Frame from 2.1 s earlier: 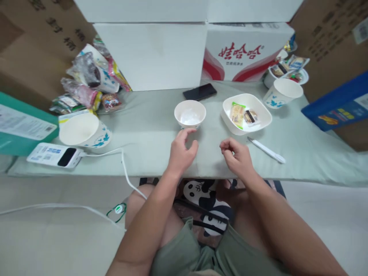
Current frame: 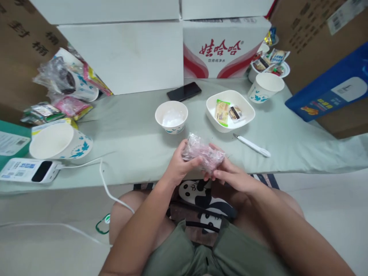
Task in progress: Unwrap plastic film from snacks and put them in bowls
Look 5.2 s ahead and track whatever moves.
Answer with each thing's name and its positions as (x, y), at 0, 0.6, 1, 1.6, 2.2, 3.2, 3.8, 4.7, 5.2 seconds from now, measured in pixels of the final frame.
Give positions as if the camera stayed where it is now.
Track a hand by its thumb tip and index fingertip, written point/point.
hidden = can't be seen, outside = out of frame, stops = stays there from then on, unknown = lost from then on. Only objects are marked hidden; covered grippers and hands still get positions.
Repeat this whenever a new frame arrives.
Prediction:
pink and orange snack packet: (204, 155) (201, 151) (201, 152) (196, 146) (204, 152) (199, 153) (199, 151) (206, 146) (208, 149)
clear plastic film: (202, 153) (199, 149) (199, 149) (193, 144) (208, 153) (193, 150) (197, 147) (200, 141) (201, 145)
white utility knife: (253, 146) (251, 144) (208, 149) (244, 146) stops
left hand: (202, 156)/(196, 145) (199, 145)/(196, 142) (199, 148)/(199, 145) (193, 145)/(190, 138) (199, 152)/(199, 147) (172, 140)/(170, 142) (173, 135)/(166, 136) (211, 158)/(204, 158) (201, 150)/(196, 156)
right hand: (211, 173)/(204, 151) (252, 150)/(247, 148) (217, 155)/(209, 154) (247, 150)/(246, 144) (233, 165)/(229, 166) (219, 160)/(218, 155) (238, 134)/(233, 130) (214, 153)/(212, 157) (213, 155)/(210, 151)

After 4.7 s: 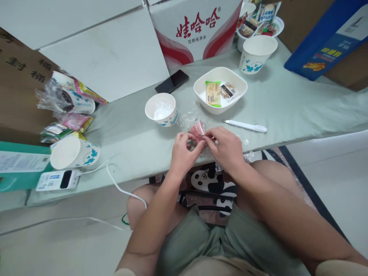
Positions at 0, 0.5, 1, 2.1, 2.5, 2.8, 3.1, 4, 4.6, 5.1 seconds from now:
pink and orange snack packet: (198, 131) (201, 134) (198, 136) (249, 97) (219, 92) stops
clear plastic film: (195, 129) (196, 133) (196, 143) (188, 145) (186, 161) (181, 156) (199, 149) (185, 141) (199, 138) (201, 142)
left hand: (204, 142)/(197, 143) (193, 136)/(190, 143) unknown
right hand: (206, 136)/(205, 141) (205, 138)/(202, 135) (197, 141)/(196, 139) (231, 107)/(264, 70) unknown

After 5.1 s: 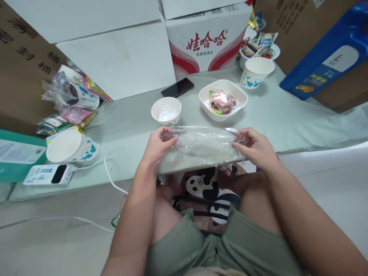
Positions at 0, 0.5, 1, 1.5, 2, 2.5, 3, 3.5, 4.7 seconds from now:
clear plastic film: (204, 146) (195, 162) (204, 158) (207, 163) (206, 160) (203, 150) (208, 151) (204, 151) (169, 115)
left hand: (179, 139)/(173, 134) (177, 150)/(181, 134) (174, 137)/(180, 136) (200, 147)/(199, 143) (199, 150)/(192, 150) (201, 148)/(200, 144) (195, 149)/(191, 143) (204, 152)/(201, 149) (121, 139)/(126, 145)
right hand: (231, 142)/(233, 136) (238, 137)/(237, 121) (206, 145)/(209, 146) (214, 153)/(209, 144) (219, 144)/(216, 146) (208, 147)/(209, 144) (212, 151)/(217, 145) (201, 148)/(205, 143) (133, 117)/(134, 120)

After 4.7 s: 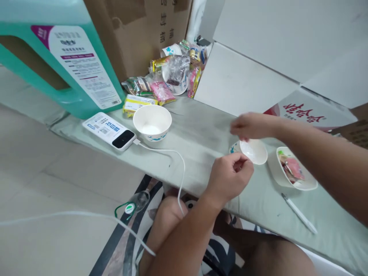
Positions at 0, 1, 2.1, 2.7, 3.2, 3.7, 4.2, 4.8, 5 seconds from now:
dark brown snack packet: (174, 78) (269, 151) hidden (268, 201) (273, 194) (268, 185) (265, 189) (271, 193) (276, 195)
clear plastic film: (178, 71) (274, 150) hidden (279, 206) (284, 198) (278, 188) (274, 191) (274, 188) (279, 194)
white utility knife: (300, 214) (300, 214) (300, 214) (299, 202) (306, 202) (282, 198) (297, 215) (303, 209) (303, 209)
left hand: (252, 164)/(251, 171) (250, 152)/(249, 156) unknown
right hand: (232, 134)/(233, 138) (303, 177)/(289, 170) (301, 207)/(295, 200) (307, 208)/(301, 208) (297, 201)/(297, 207) (286, 205)/(283, 199) (298, 220)/(294, 214) (276, 209)/(275, 191) (292, 215)/(285, 213)

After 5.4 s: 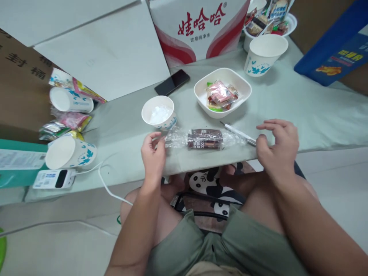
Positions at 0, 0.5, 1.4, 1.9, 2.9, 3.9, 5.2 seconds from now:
dark brown snack packet: (205, 139) (205, 139) (197, 143) (212, 134) (213, 91) stops
clear plastic film: (201, 139) (198, 139) (182, 159) (182, 157) (183, 153) (179, 155) (200, 148)
left hand: (164, 139)/(163, 135) (177, 144)/(177, 131) (176, 147)/(173, 150) unknown
right hand: (258, 137)/(252, 132) (225, 150)/(217, 147) (199, 154)/(192, 133) (208, 141)/(204, 130) (211, 131)/(212, 119) (216, 168)/(201, 167) (237, 155)/(226, 149)

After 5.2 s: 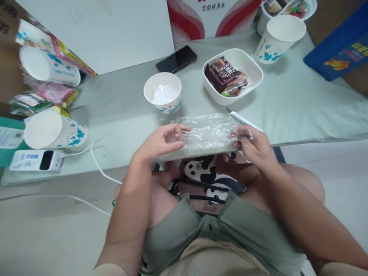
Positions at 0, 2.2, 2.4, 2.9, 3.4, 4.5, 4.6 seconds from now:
clear plastic film: (207, 132) (236, 147) (225, 148) (217, 154) (208, 160) (210, 149) (214, 147)
left hand: (187, 143)/(176, 141) (211, 163)/(216, 138) (212, 143)/(204, 145) (209, 145)/(209, 137) (195, 129)/(200, 130) (195, 137)/(196, 132) (195, 137)/(196, 134)

